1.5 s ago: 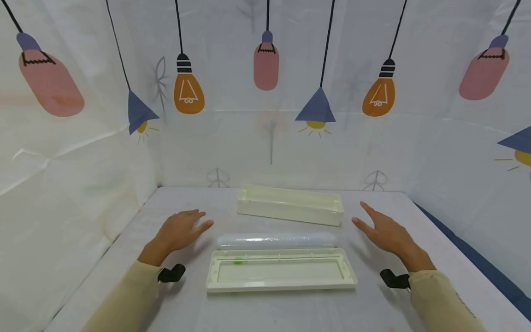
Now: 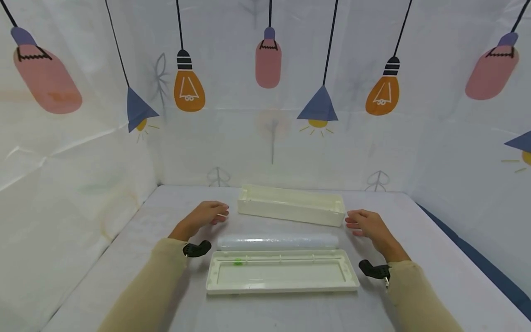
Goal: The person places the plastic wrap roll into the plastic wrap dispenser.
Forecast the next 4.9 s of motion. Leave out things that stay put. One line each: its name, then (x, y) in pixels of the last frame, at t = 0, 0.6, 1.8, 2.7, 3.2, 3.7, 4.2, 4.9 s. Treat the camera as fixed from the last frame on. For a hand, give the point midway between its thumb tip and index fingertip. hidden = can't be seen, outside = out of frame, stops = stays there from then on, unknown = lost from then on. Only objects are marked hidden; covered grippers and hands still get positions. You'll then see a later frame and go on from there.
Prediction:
left hand: (227, 209) (230, 205) (237, 197) stops

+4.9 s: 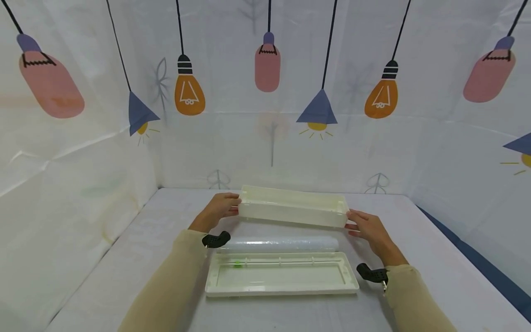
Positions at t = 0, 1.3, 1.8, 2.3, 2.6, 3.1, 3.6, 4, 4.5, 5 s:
cream plastic wrap dispenser box: (293, 207) (290, 208) (288, 210) (286, 212) (284, 213) (282, 215) (280, 220) stops
left hand: (239, 201) (235, 204) (233, 206) (229, 210) (227, 212) (225, 215) (222, 220) (222, 222) (219, 225) (216, 235)
right hand: (351, 213) (348, 213) (347, 214) (344, 215) (342, 216) (340, 219) (340, 223) (339, 226) (340, 229) (342, 238)

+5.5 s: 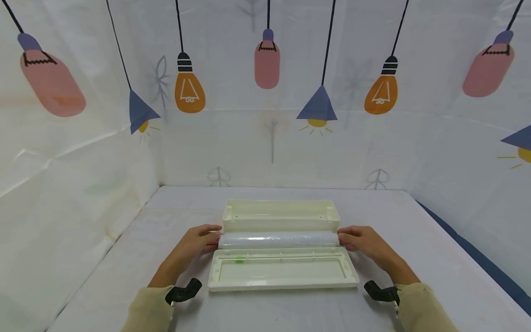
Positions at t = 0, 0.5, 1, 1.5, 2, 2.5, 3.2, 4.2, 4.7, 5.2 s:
plastic wrap roll: (279, 240) (279, 239) (279, 239) (279, 239) (279, 240) (280, 238) (281, 236) (286, 229) (286, 225) (287, 222)
left hand: (218, 235) (221, 238) (222, 239) (222, 239) (222, 238) (222, 234) (224, 233) (227, 231) (226, 225) (227, 222)
right hand: (340, 237) (338, 243) (338, 244) (337, 244) (337, 244) (338, 243) (339, 240) (346, 232) (347, 228) (350, 223)

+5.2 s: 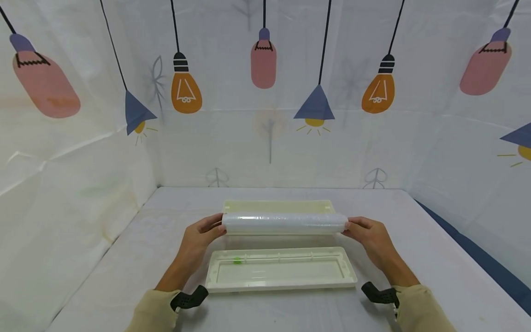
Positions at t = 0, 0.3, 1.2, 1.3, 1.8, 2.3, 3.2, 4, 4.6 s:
plastic wrap roll: (285, 222) (285, 221) (279, 212) stops
left hand: (224, 223) (224, 221) (219, 214) (219, 212) (221, 207) stops
right hand: (348, 223) (349, 221) (341, 212) (340, 211) (340, 210) (339, 208) stops

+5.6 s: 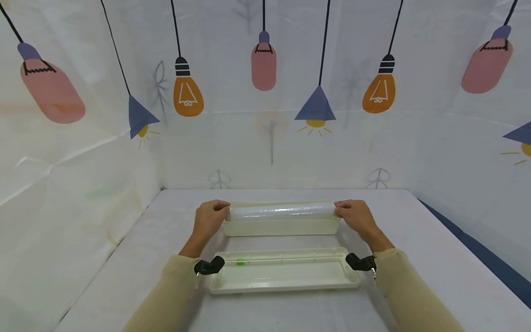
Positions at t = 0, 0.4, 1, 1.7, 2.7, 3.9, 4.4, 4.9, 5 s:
left hand: (229, 207) (227, 207) (220, 217) (221, 235) (219, 252) (220, 256) (221, 249) (219, 243) (219, 242)
right hand: (338, 210) (338, 207) (346, 212) (346, 235) (347, 254) (346, 265) (346, 260) (344, 256) (343, 256)

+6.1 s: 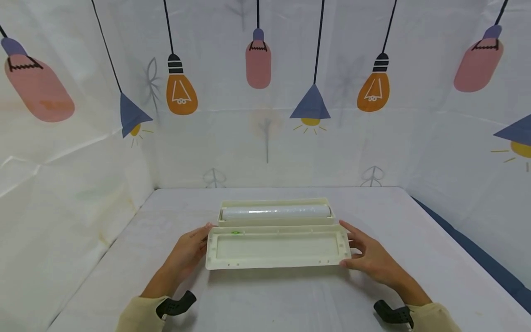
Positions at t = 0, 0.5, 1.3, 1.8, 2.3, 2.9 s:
cream dispenser lid with green cutter: (278, 247) (280, 244) (277, 227) (283, 217) (282, 208) (282, 199)
left hand: (212, 228) (215, 227) (211, 213) (218, 202) (217, 196) (218, 193)
right hand: (341, 244) (342, 242) (341, 220) (346, 210) (346, 202) (347, 191)

